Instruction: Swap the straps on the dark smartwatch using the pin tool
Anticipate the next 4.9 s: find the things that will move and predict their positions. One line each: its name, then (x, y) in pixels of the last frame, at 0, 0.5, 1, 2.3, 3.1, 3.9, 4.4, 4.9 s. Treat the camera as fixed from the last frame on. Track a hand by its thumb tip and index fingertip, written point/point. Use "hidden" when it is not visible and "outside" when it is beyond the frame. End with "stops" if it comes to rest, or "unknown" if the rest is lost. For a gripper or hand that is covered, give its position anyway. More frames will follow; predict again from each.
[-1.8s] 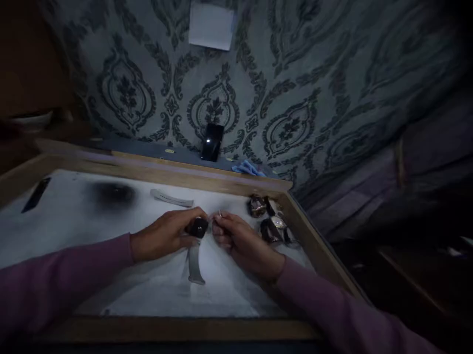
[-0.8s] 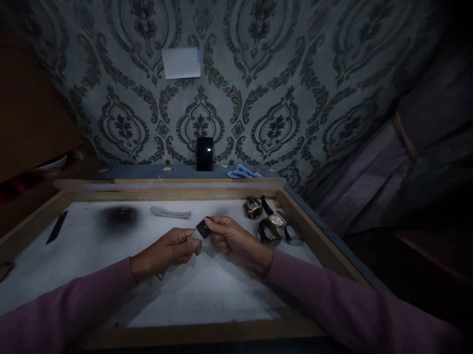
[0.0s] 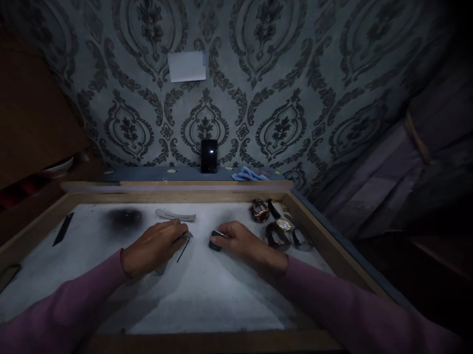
dark smartwatch body: (215, 243) (215, 244) (215, 244) (215, 247) (213, 257) (214, 261) (203, 259) (194, 247)
grey strap with buckle: (167, 259) (168, 245) stops
thin metal pin tool: (220, 233) (218, 221) (208, 217) (206, 222) stops
left hand: (188, 237)/(183, 245) (162, 219)/(166, 220) (102, 283)/(108, 274) (103, 283)/(107, 290) (102, 289)/(108, 289) (213, 286)/(209, 268) (200, 269)/(191, 270) (188, 251)/(184, 260)
right hand: (209, 240)/(218, 247) (219, 223)/(214, 227) (216, 222)/(204, 218) (219, 262)/(213, 251) (206, 281)/(214, 272) (209, 291)/(217, 274) (210, 248)/(212, 270) (198, 230)/(192, 244)

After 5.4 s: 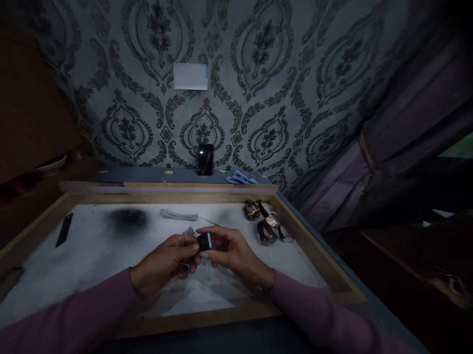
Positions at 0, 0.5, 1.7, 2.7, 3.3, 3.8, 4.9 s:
dark smartwatch body: (204, 242) (214, 228) (225, 220) (222, 231) (219, 233) (216, 238) (216, 237)
grey strap with buckle: (189, 233) (189, 233) hidden (200, 236) (202, 240) hidden hidden
left hand: (207, 244)/(200, 254) (175, 227)/(176, 226) (211, 233)/(204, 239) (210, 233)/(201, 247) (210, 234)/(203, 243) (215, 236)/(206, 245) (215, 240)/(210, 251)
right hand: (199, 254)/(193, 232) (210, 223)/(206, 229) (212, 221)/(219, 228) (210, 239)/(211, 235) (214, 246)/(211, 237) (220, 251)/(209, 236) (210, 224)/(210, 235)

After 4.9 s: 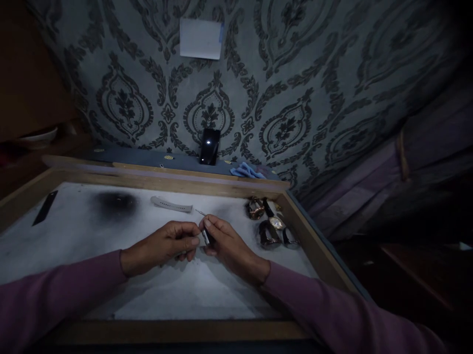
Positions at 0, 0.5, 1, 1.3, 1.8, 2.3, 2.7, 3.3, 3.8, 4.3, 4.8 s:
dark smartwatch body: (208, 235) (204, 234) (212, 243) (213, 248) (212, 239) (214, 224) (208, 219) (216, 209) (216, 209) (211, 214) (210, 220)
grey strap with buckle: hidden (198, 237) (202, 246) (206, 253) (207, 246) (186, 243) (197, 222) (198, 251) (219, 239) (220, 243) (227, 261)
long grey strap: (171, 206) (171, 206) (171, 206) (171, 206) (171, 206) (171, 206) (171, 206) (171, 206) (182, 208) (184, 206) (163, 228)
left hand: (205, 239)/(199, 250) (204, 237)/(197, 250) (214, 249)/(206, 264) (218, 253)/(203, 268) (217, 245)/(205, 260) (208, 228)/(199, 241) (207, 233)/(203, 234) (208, 228)/(207, 251) (186, 211)/(187, 211) (186, 207)/(182, 216) (186, 221)/(179, 225)
right hand: (202, 219)/(202, 231) (202, 221)/(201, 229) (208, 219)/(207, 236) (211, 219)/(207, 238) (206, 214)/(205, 231) (213, 206)/(207, 218) (206, 216)/(204, 208) (209, 214)/(203, 216) (209, 212)/(205, 214) (204, 220)/(201, 220) (209, 229)/(199, 223)

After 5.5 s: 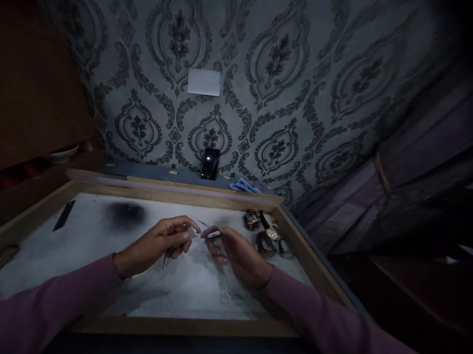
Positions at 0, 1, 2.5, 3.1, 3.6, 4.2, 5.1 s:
grey strap with buckle: (228, 276) (223, 279) (208, 269) (202, 269) stops
long grey strap: (177, 241) (182, 243) (179, 239) (182, 247) (183, 256) stops
left hand: (195, 233)/(198, 233) (201, 236)/(196, 245) (195, 232)/(190, 238) (200, 237)/(194, 242) (207, 243)/(203, 248) (206, 245)/(204, 251) (207, 246)/(206, 254)
right hand: (213, 229)/(202, 236) (209, 226)/(211, 238) (209, 213)/(206, 235) (211, 216)/(208, 232) stops

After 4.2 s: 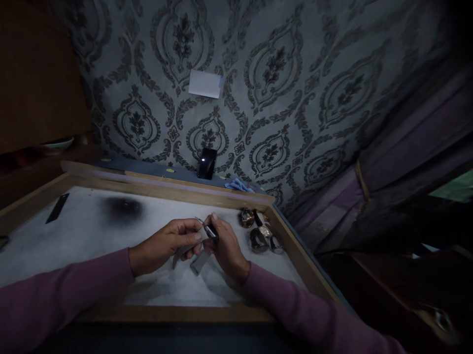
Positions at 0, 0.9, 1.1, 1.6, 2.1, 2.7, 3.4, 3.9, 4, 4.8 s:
dark smartwatch body: (211, 232) (212, 232) (211, 232) (211, 232) (211, 231) (210, 230) (210, 230) (210, 230) (210, 230) (206, 241)
left hand: (208, 235)/(204, 242) (208, 237)/(206, 245) (210, 242)/(207, 249) (208, 236)/(202, 246) (207, 235)/(203, 244) (208, 235)/(203, 243) (207, 230)/(202, 237) (209, 234)/(198, 242) (209, 235)/(198, 243) (206, 241)/(192, 251)
right hand: (211, 211)/(207, 229) (211, 210)/(206, 228) (210, 210)/(205, 228) (210, 210)/(205, 228) (210, 211)/(206, 227) (211, 212)/(205, 228) (210, 212)/(206, 229) (210, 212)/(204, 229) (210, 211)/(204, 230) (206, 223)/(209, 244)

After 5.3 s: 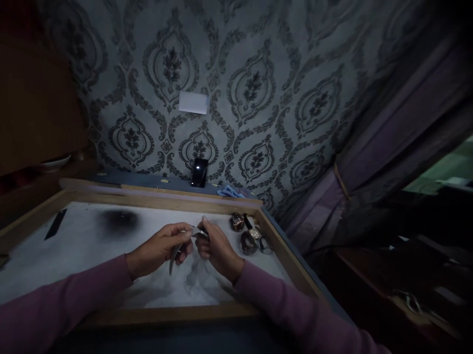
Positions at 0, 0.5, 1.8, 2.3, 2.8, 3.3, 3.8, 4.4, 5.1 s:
dark smartwatch body: (202, 233) (206, 238) (186, 259) (186, 261) (184, 263) (182, 263) (194, 252) (194, 252) (186, 254)
grey strap with buckle: (194, 269) (188, 272) (203, 243) (202, 245) (196, 252) (194, 254) (200, 242) (198, 244) (194, 248)
long grey strap: (180, 244) (184, 234) (183, 236) (183, 241) (182, 239) (180, 236) (186, 230) (182, 238) (181, 247)
left hand: (196, 231)/(194, 239) (192, 228)/(199, 227) (192, 224)/(192, 239) (196, 236)/(186, 251) (197, 236)/(190, 245) (198, 236)/(187, 247) (180, 225)/(177, 233) (192, 238)/(188, 241) (191, 248)/(181, 250)
right hand: (201, 214)/(200, 230) (200, 233)/(197, 233) (208, 220)/(206, 233) (203, 227)/(200, 232) (194, 237)/(190, 231) (187, 246)/(191, 231) (191, 244)/(200, 237) (190, 249)/(196, 241) (191, 252)/(194, 241)

